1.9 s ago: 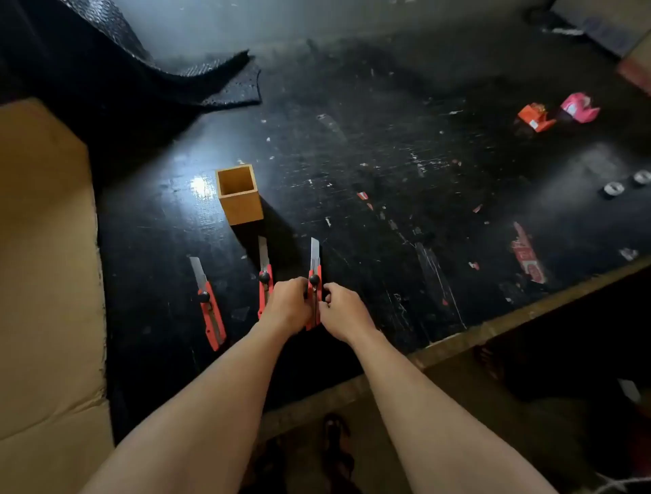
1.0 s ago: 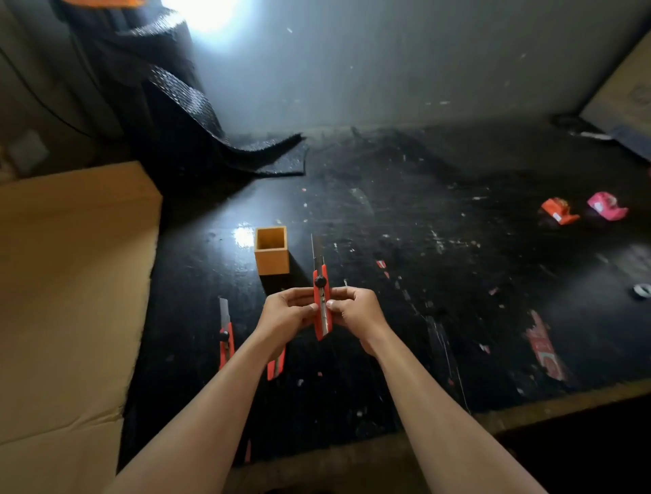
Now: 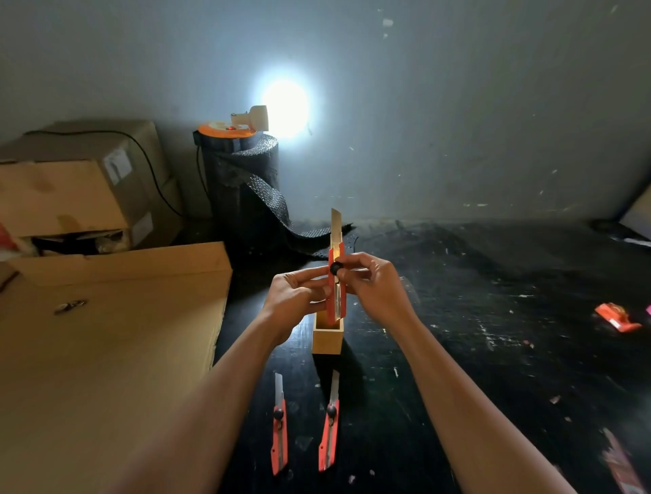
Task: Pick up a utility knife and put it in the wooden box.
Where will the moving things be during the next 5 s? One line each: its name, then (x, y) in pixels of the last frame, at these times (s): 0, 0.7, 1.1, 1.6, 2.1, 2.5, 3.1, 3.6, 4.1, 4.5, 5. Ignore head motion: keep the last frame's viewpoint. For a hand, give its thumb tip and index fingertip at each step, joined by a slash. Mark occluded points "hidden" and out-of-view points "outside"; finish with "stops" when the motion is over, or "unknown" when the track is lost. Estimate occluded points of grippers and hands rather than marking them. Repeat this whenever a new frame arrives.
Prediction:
red utility knife: (337, 277) (344, 262) (339, 247) (339, 250) (339, 248) (336, 251) (332, 271) (331, 293) (334, 291) (329, 309) (331, 313)
left hand: (327, 292)/(333, 275) (332, 273)/(339, 254) (335, 242)/(337, 234) (333, 245)/(336, 236) (332, 244)/(333, 229) (331, 250)/(332, 235) (325, 273)/(327, 255) (324, 295)/(326, 283) (335, 314)/(315, 295) (330, 327)/(313, 307) (330, 326)/(323, 309)
right hand: (341, 267)/(338, 259) (348, 269)/(346, 262) (342, 255)/(341, 249) (339, 269)/(342, 260) (340, 266)/(340, 259) (341, 270)/(334, 261) (340, 267)/(346, 246) (334, 271)/(335, 269) (337, 280)/(339, 279) (334, 302)/(332, 298) (337, 304)/(335, 303)

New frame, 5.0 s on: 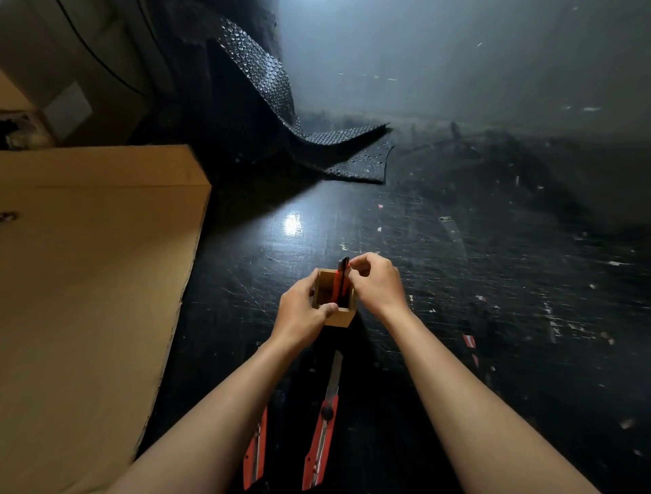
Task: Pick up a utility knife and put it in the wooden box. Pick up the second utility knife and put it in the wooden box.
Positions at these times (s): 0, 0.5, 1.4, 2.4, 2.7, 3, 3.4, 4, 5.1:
red utility knife: (323, 427) (323, 427) (332, 440) (338, 327) (332, 307) (338, 302) (344, 288) (356, 275) (344, 296)
left hand: (337, 306)/(329, 277) (326, 330)/(316, 302) (328, 450)/(337, 428) (305, 365)/(340, 311) (316, 332)/(330, 281) (324, 323)/(331, 259) (327, 309)/(337, 245) (339, 299)/(347, 234) (329, 322)/(339, 261)
right hand: (351, 270)/(349, 267) (381, 312)/(384, 296) (338, 450)/(336, 432) (347, 310)/(340, 296) (340, 339)/(334, 324) (346, 346)/(339, 333) (338, 341)/(349, 314) (355, 331)/(350, 311) (355, 314)/(371, 266)

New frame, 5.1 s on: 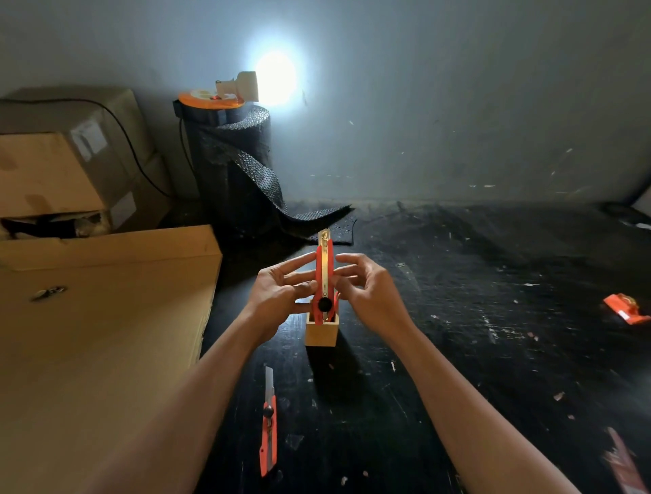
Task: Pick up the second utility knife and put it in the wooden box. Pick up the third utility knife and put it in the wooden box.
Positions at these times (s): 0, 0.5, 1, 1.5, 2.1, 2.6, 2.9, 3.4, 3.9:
red utility knife: (324, 277) (325, 283) (317, 294) (316, 300) (313, 305) stops
red utility knife: (269, 425) (269, 425) (269, 425) (269, 425) (269, 425) (267, 421) (274, 422) (298, 358) (321, 279)
left hand: (318, 287)/(320, 257) (311, 297)/(308, 280) (322, 323)/(307, 299) (323, 320)/(312, 301) (287, 363)/(278, 343) (261, 435)/(257, 413) (270, 442)/(274, 419) (293, 380)/(298, 353) (315, 304)/(318, 277)
right hand: (330, 276)/(337, 257) (326, 271)/(330, 270) (318, 286)/(322, 286) (324, 293)/(324, 289) (305, 338)/(308, 332) (278, 425)/(278, 412) (282, 427)/(280, 422) (306, 370)/(304, 358) (331, 291)/(332, 274)

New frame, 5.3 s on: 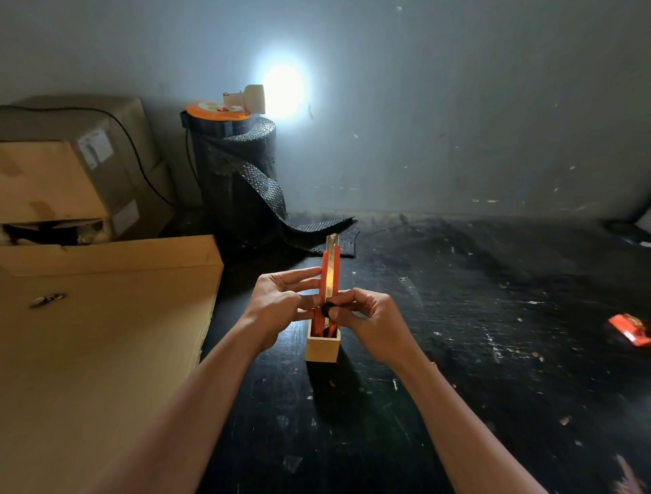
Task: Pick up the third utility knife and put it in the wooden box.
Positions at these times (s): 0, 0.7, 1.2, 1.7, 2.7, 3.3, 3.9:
red utility knife: (330, 282) (327, 266) (332, 265) (334, 272) (325, 288) (321, 306) (320, 313)
left hand: (315, 304)/(323, 274) (320, 284)/(324, 253) (324, 285)/(328, 252) (327, 292)/(329, 259) (301, 324)/(301, 301) (314, 329)/(310, 318) (311, 334)/(310, 319)
right hand: (332, 310)/(328, 303) (328, 291)/(331, 276) (331, 293)/(332, 284) (340, 298)/(330, 289) (329, 276)/(330, 273) (329, 299)/(329, 297) (331, 308)/(328, 307)

